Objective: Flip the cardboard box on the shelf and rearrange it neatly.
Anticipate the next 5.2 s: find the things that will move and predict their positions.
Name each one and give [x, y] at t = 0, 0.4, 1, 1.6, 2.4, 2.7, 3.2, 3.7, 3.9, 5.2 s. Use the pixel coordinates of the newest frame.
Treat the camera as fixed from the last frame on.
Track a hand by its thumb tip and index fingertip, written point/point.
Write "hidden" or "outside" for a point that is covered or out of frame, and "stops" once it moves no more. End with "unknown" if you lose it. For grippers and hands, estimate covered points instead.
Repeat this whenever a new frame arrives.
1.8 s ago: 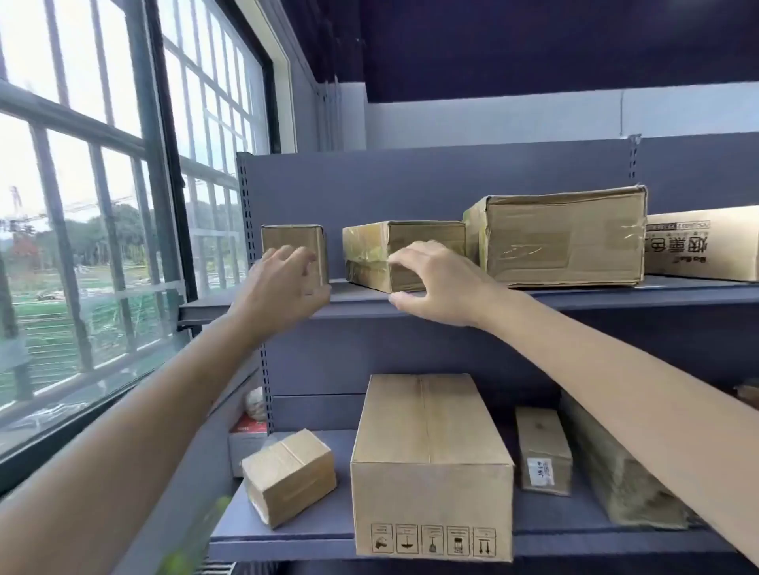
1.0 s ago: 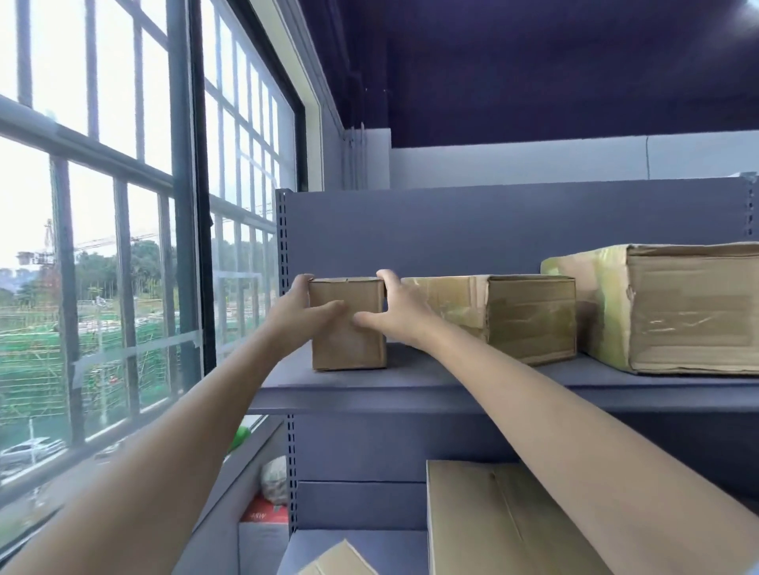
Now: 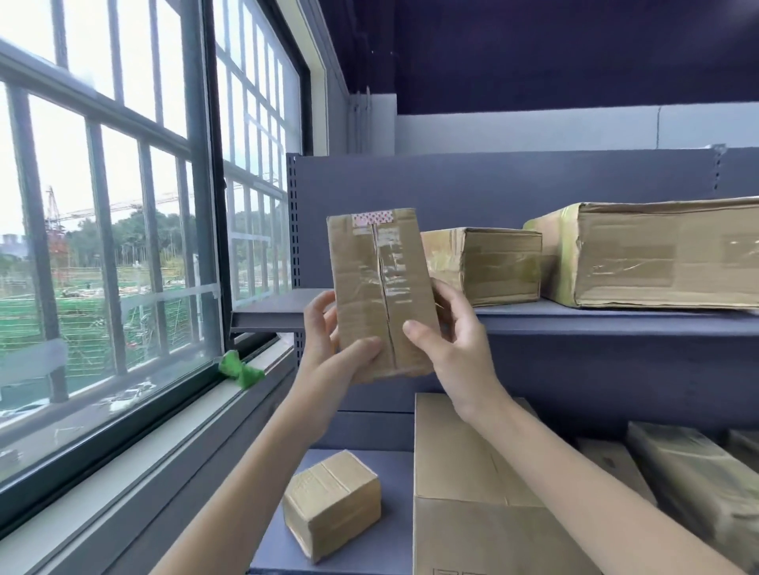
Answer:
small cardboard box with white and yellow label: [382, 294] [396, 318] [444, 305] [444, 318] [441, 297] [394, 284] [353, 278] [338, 272] [331, 273] [331, 273]
medium cardboard box with green-edged label: [482, 267] [482, 267] [482, 267] [482, 267] [482, 267] [482, 267] [482, 267] [482, 267] [482, 267] [515, 214]
left hand: [381, 336]/[350, 292] [363, 331]/[359, 337] [382, 301]/[381, 292] [416, 341]/[397, 317] [401, 328]/[384, 273] [361, 288]/[317, 252] [334, 279]/[304, 222] [320, 279]/[302, 236] [334, 264]/[307, 214] [469, 209]/[449, 181]
right hand: [401, 321]/[416, 278] [430, 323]/[420, 306] [472, 323]/[448, 315] [429, 356]/[456, 304] [447, 308]/[503, 249] [426, 307]/[471, 270] [372, 294]/[408, 219] [360, 286]/[374, 240] [391, 260]/[400, 219] [519, 216]/[568, 168]

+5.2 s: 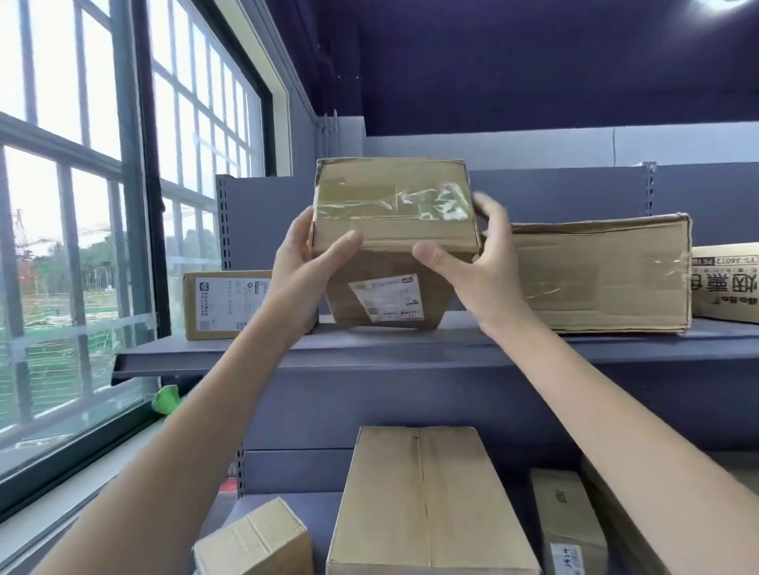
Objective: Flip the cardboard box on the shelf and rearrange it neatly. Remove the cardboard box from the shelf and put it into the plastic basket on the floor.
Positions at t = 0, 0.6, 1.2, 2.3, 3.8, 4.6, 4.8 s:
medium cardboard box with green-edged label: [394, 241] [393, 210] [369, 273] [390, 277] [376, 281] stops
large cardboard box with yellow-green taped ends: [593, 275] [593, 275] [593, 275] [593, 275] [598, 207] [673, 157] [617, 196]
left hand: [358, 234]/[339, 204] [336, 258]/[250, 224] [311, 264]/[279, 248] [368, 305]/[348, 249] [683, 191]/[575, 130] [626, 256]/[506, 214] [644, 260]/[566, 235]
right hand: [409, 242]/[466, 188] [498, 207]/[514, 215] [456, 285]/[470, 257] [416, 310]/[438, 243] outside outside outside

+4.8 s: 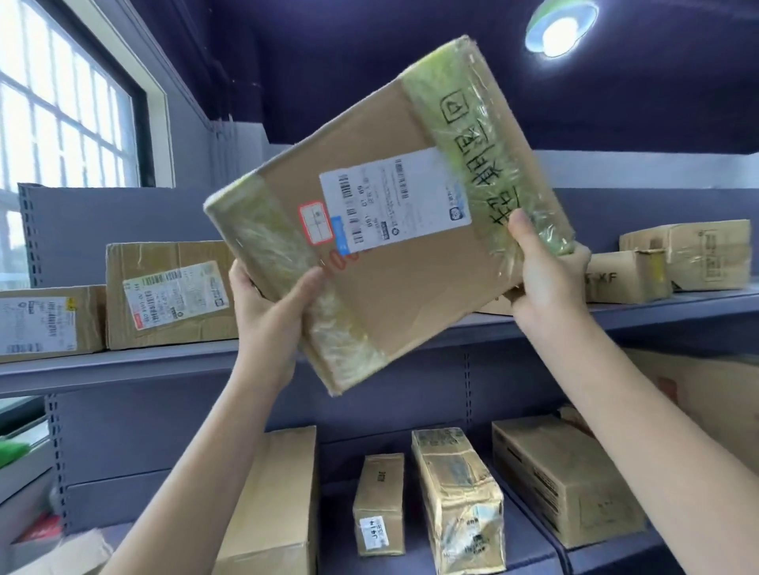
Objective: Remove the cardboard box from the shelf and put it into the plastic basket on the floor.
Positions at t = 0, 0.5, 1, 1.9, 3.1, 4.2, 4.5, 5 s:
large cardboard box with yellow-green taped ends: [391, 216] [416, 264] [498, 378] outside outside outside outside outside
left hand: [324, 273]/[277, 253] [324, 233]/[312, 197] [369, 348]/[321, 305] outside outside outside outside outside
right hand: [510, 206]/[542, 227] [517, 266]/[533, 252] [614, 416]/[635, 422] outside outside outside outside outside

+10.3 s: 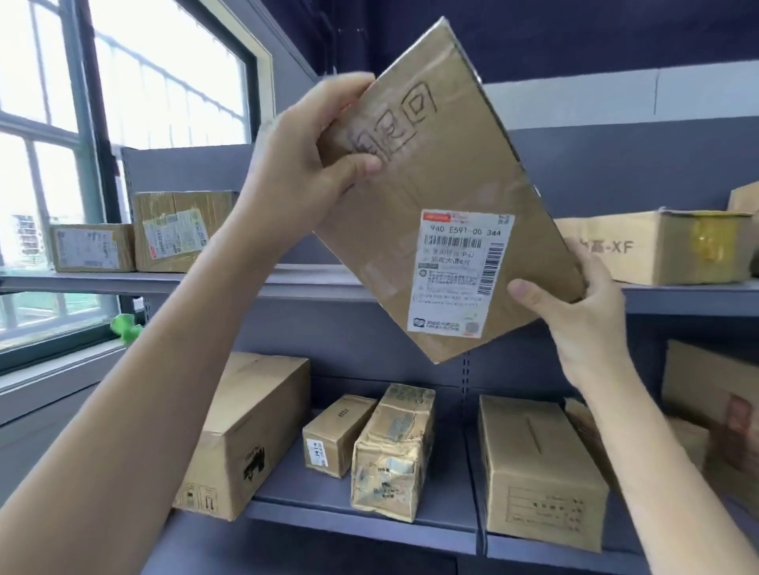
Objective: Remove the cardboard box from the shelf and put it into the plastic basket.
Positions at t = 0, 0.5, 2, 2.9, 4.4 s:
printed cardboard box with handwriting and red-marked label: [436, 196] [499, 433] outside outside outside
left hand: [382, 166]/[383, 91] [524, 334]/[524, 278] outside outside outside
right hand: [507, 280]/[546, 238] [536, 509]/[536, 470] outside outside outside

